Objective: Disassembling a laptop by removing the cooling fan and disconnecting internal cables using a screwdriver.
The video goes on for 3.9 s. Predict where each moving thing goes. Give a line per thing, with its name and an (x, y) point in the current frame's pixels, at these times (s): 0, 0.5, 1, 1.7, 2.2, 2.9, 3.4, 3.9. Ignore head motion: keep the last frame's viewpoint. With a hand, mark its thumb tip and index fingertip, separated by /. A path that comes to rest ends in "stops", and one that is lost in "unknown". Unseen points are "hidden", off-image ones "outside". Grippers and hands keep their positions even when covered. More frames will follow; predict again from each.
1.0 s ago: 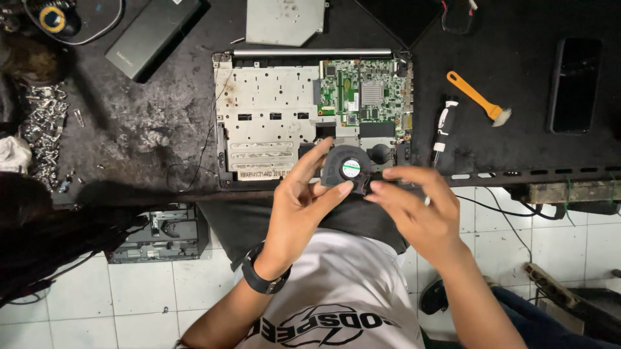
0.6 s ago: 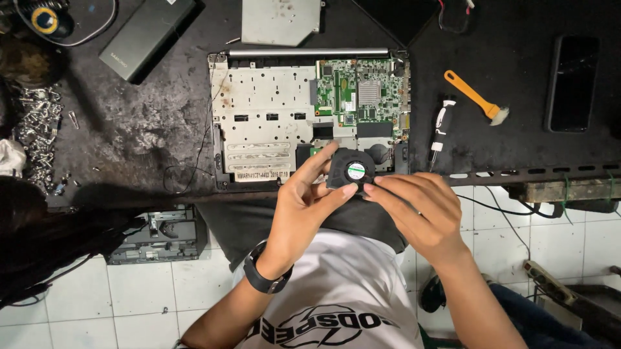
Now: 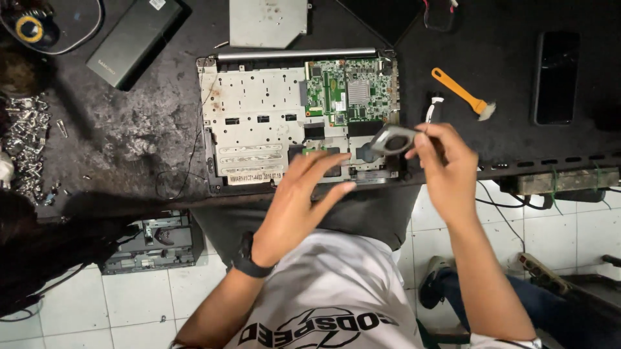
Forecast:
laptop cooling fan: (393, 142) (361, 141) (362, 153) stops
left hand: (353, 188)/(350, 155) (344, 174)/(335, 166) (355, 191)/(349, 188) (353, 192)/(357, 185) stops
right hand: (423, 136)/(416, 135) (381, 131)/(377, 124) (380, 146)/(378, 141) (382, 143)/(383, 136) (394, 136)/(389, 123) (381, 143)/(376, 132) (381, 146)/(378, 133) (379, 153)/(393, 133)

